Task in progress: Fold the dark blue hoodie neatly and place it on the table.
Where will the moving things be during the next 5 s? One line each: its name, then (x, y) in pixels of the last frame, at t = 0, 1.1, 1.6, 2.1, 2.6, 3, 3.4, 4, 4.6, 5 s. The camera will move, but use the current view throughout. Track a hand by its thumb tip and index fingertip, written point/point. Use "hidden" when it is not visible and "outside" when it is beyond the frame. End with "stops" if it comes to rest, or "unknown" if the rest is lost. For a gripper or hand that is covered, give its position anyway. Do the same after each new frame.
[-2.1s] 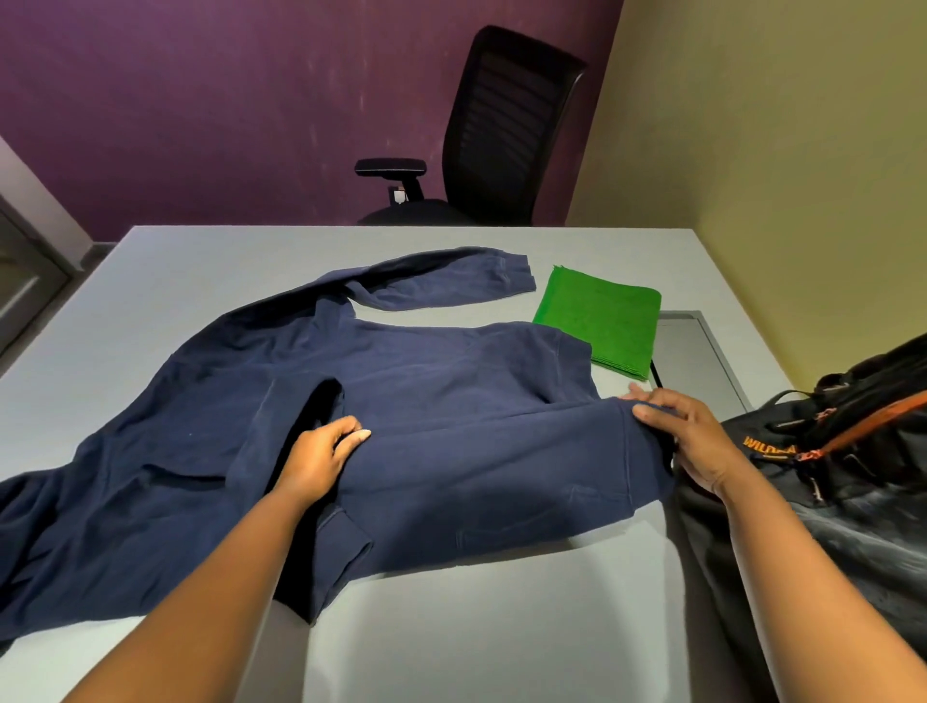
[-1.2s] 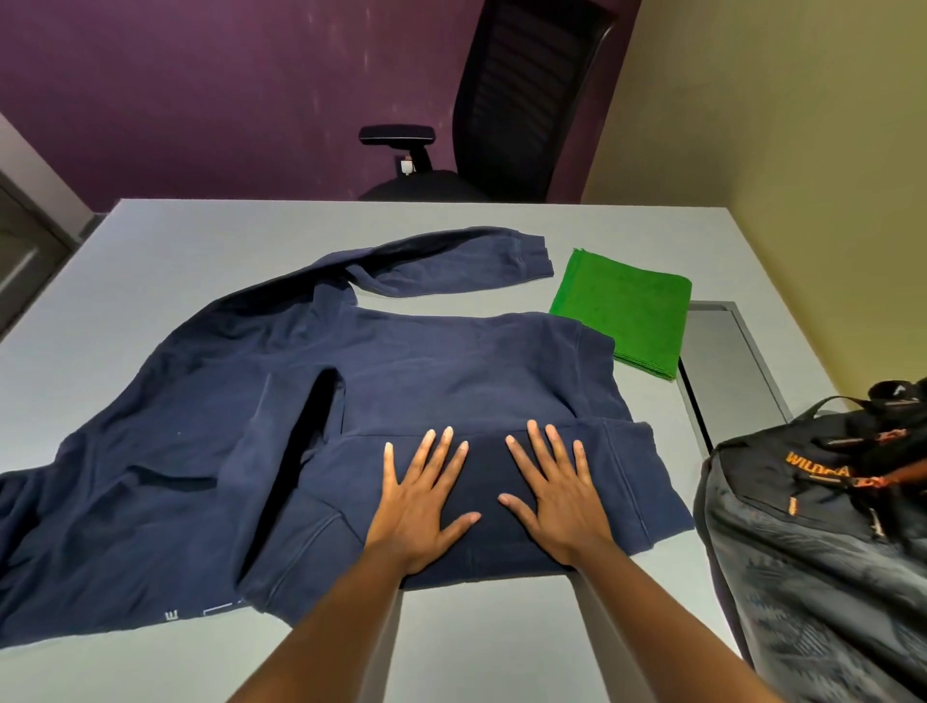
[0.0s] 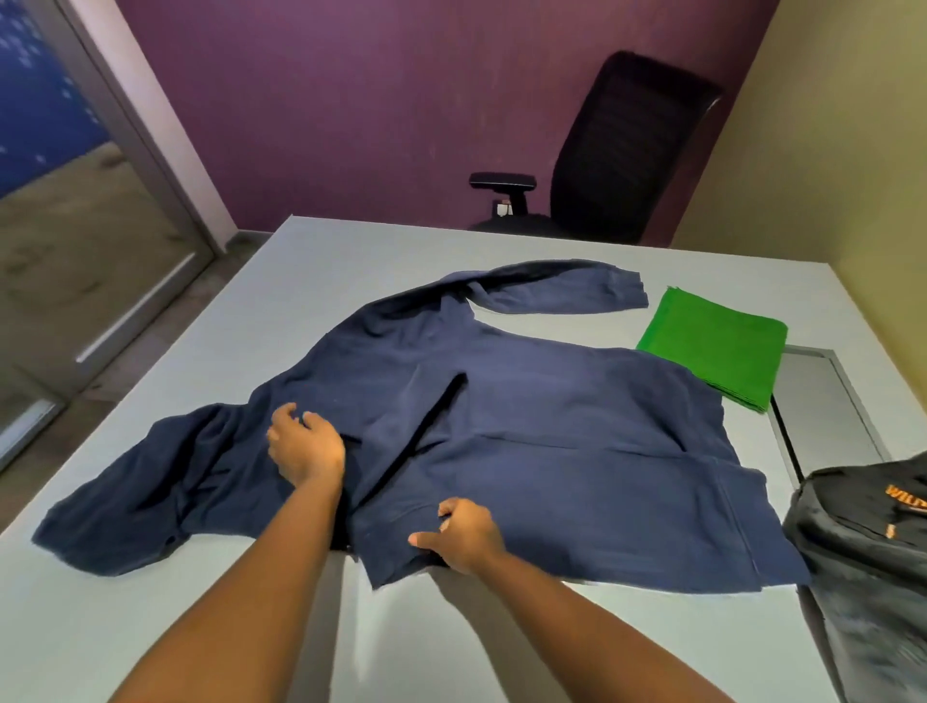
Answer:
dark blue hoodie: (413, 449) (418, 432) (422, 426) (415, 425) (418, 425) (433, 426) (443, 416) (453, 420) (462, 447) (462, 447)
left hand: (302, 418)/(295, 414) (337, 414)/(303, 403) (337, 406)/(345, 386) (312, 429)/(314, 425) (308, 457)/(307, 451) (328, 437)/(310, 419) (523, 499)/(511, 440) (522, 523)/(497, 438) (526, 525)/(492, 438) (524, 538)/(490, 444)
right hand: (413, 530)/(440, 535) (649, 464)/(676, 434) (688, 354)/(675, 353) (685, 479)/(688, 471) (741, 478)/(727, 466) (699, 485)/(719, 475) (733, 481)/(718, 472) (770, 520)/(750, 503) (608, 531)/(623, 466) (588, 550)/(625, 471)

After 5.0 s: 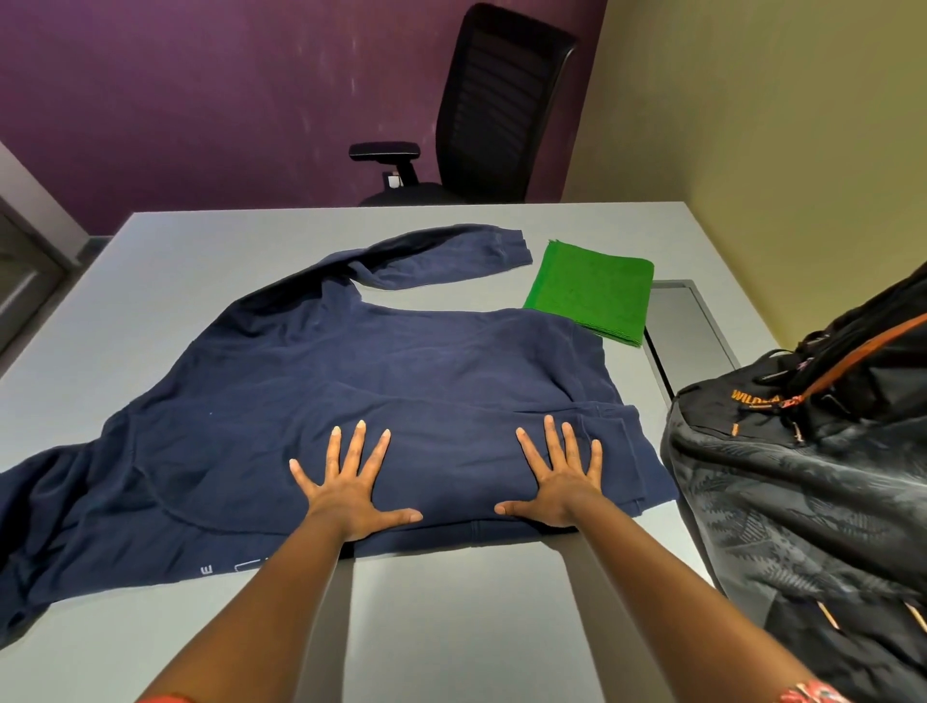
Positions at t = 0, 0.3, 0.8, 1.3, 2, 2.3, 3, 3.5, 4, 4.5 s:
dark blue hoodie: (333, 431) (333, 431) (333, 431) (353, 394) (377, 382) (377, 388) (369, 387) (347, 433) (331, 489) (325, 491)
left hand: (425, 513)/(386, 427) (428, 540)/(386, 449) (349, 421)/(302, 373) (261, 350)/(226, 327) (210, 324)/(207, 330) (234, 312)/(220, 333) (228, 281)/(243, 269) (136, 330)/(162, 319) (122, 479)/(154, 501) (301, 411)/(301, 396)
right hand: (495, 508)/(522, 425) (502, 536)/(522, 443) (533, 416)/(541, 400) (565, 333)/(587, 349) (595, 318)/(606, 321) (586, 331)/(616, 335) (540, 326)/(548, 315) (589, 352)/(570, 347) (612, 441)/(593, 450) (544, 409)/(541, 400)

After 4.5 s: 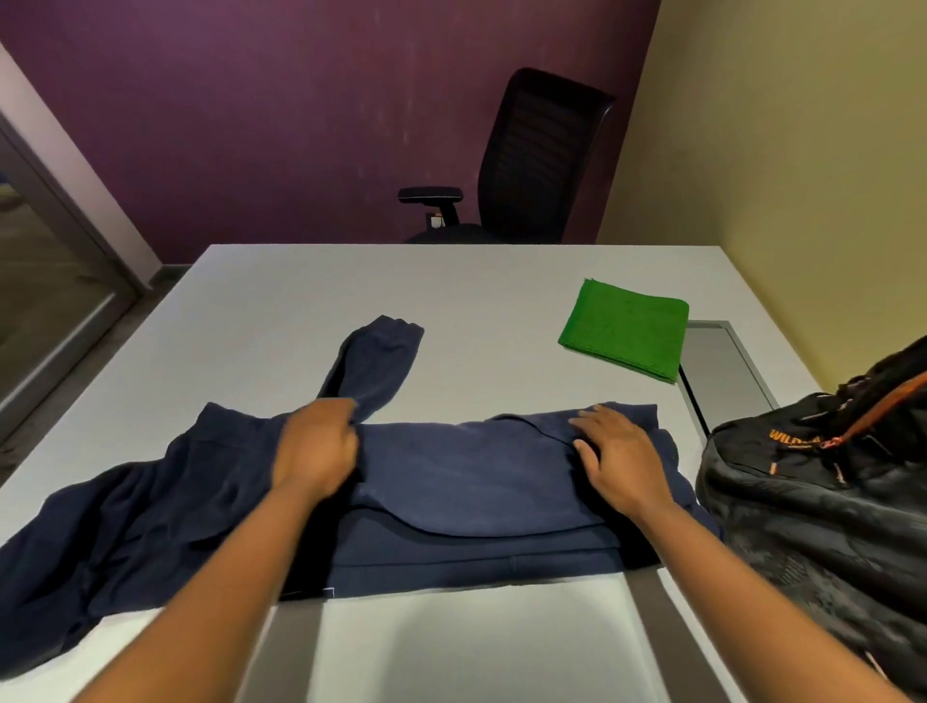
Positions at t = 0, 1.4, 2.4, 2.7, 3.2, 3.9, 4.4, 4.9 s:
dark blue hoodie: (369, 500) (352, 505) (328, 507) (327, 506) (327, 503) (350, 509) stops
left hand: (351, 424)/(351, 411) (421, 473)/(391, 420) (262, 419)/(300, 412) (215, 468)/(225, 468) (209, 461)/(184, 477) (204, 461)/(211, 459) (422, 483)/(412, 443) (417, 540)/(436, 485)
right hand: (578, 437)/(575, 429) (551, 427)/(565, 401) (403, 440)/(413, 421) (408, 446)/(397, 435) (483, 425)/(506, 422) (558, 394)/(570, 434) (608, 431)/(643, 436) (653, 413)/(664, 403)

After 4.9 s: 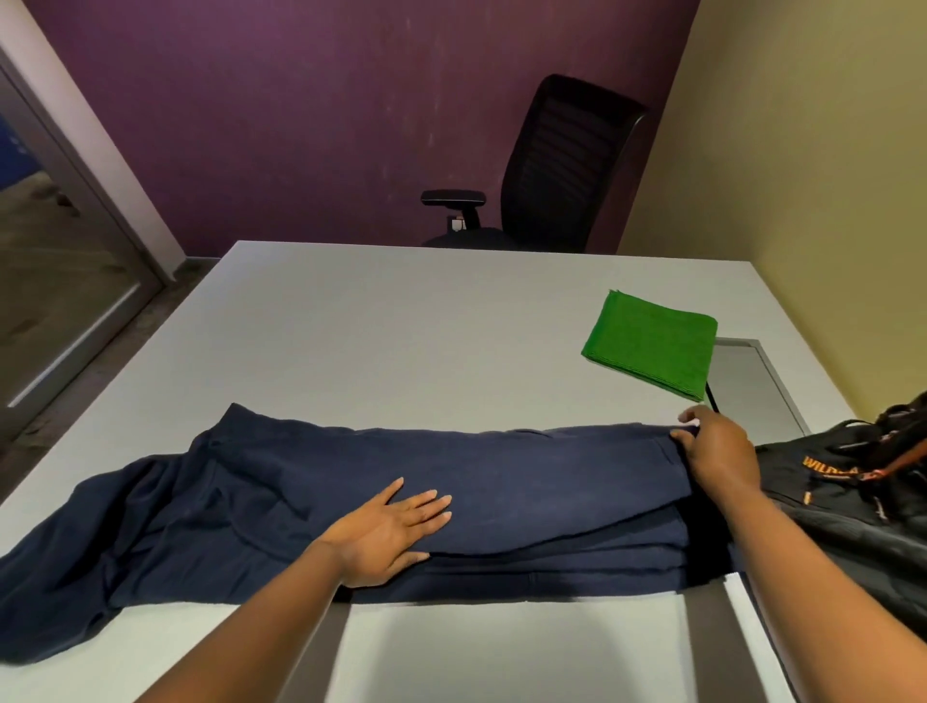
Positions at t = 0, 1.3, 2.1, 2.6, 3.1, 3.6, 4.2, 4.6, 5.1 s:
dark blue hoodie: (377, 515) (384, 486) (382, 482) (412, 478) (396, 480) (394, 478) (389, 477) (385, 487) (447, 486)
left hand: (437, 550)/(458, 495) (457, 501)/(434, 440) (453, 492)/(426, 472) (509, 499)/(496, 446) (474, 412)/(496, 427) (483, 407)/(476, 411) (517, 474)/(485, 416) (520, 493)/(480, 423) (539, 516)/(519, 452)
right hand: (682, 433)/(693, 422) (592, 431)/(619, 405) (617, 444)/(658, 445) (694, 387)/(738, 374) (530, 408)/(525, 401) (564, 410)/(568, 387) (508, 473)/(522, 440) (551, 459)/(604, 443) (613, 434)/(649, 425)

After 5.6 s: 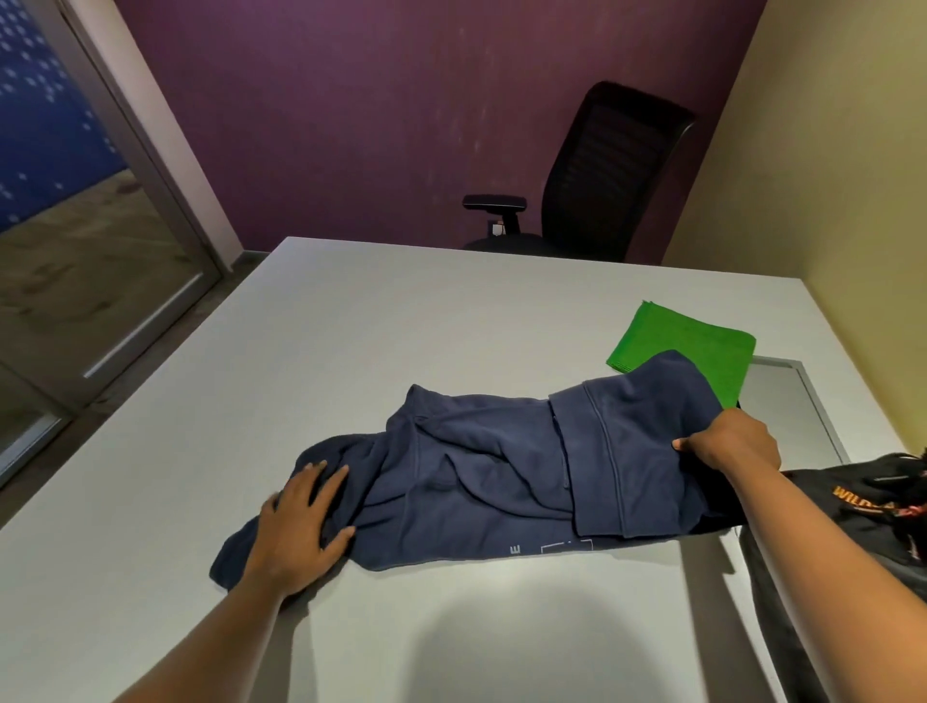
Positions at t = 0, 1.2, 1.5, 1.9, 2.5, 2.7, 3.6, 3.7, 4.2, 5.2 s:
dark blue hoodie: (492, 475) (443, 458) (405, 442) (400, 452) (402, 451) (406, 458) (502, 494) (506, 492) (512, 496) (517, 483)
left hand: (353, 522)/(349, 477) (441, 396)/(470, 408) (398, 363)/(444, 390) (396, 413)/(396, 413) (433, 420)/(425, 386) (447, 437)/(420, 391) (570, 504)/(529, 424) (527, 474)/(501, 416) (312, 419)/(330, 441) (411, 321)/(415, 324)
right hand: (671, 445)/(715, 436) (564, 370)/(595, 348) (383, 434)/(423, 380) (410, 443)/(439, 392) (434, 433)/(463, 402) (486, 423)/(555, 412) (553, 446)/(588, 405) (506, 455)/(529, 405) (486, 486)/(504, 421) (490, 490)/(527, 415)

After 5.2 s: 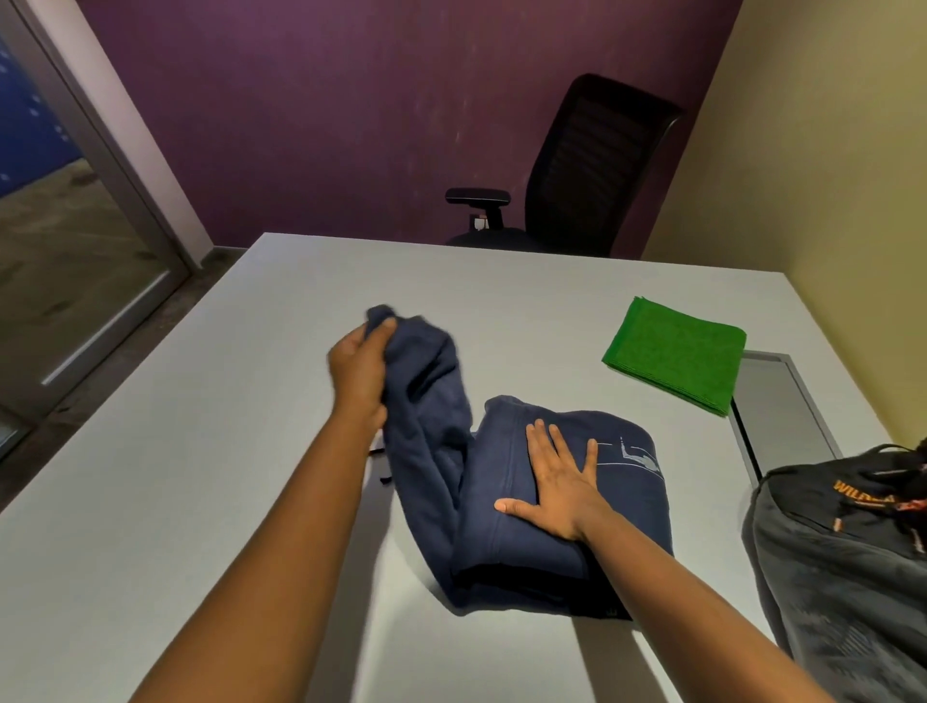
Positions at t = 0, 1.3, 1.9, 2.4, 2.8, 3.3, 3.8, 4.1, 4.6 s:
dark blue hoodie: (529, 493) (560, 506) (555, 506) (555, 506) (553, 507) (555, 505) (564, 510) (573, 515) (576, 511)
left hand: (411, 325)/(416, 329) (545, 476)/(536, 439) (442, 431)/(434, 398) (418, 447)/(416, 449) (431, 465)/(434, 460) (413, 481)/(406, 475) (445, 421)/(436, 437) (524, 418)/(528, 427) (578, 460)/(574, 453)
right hand: (499, 501)/(530, 418) (549, 461)/(554, 427) (559, 458)/(566, 435) (558, 455)/(565, 432) (559, 455)/(566, 435) (556, 454)/(563, 440) (560, 476)/(573, 413) (569, 487)/(576, 418) (578, 496)/(581, 421)

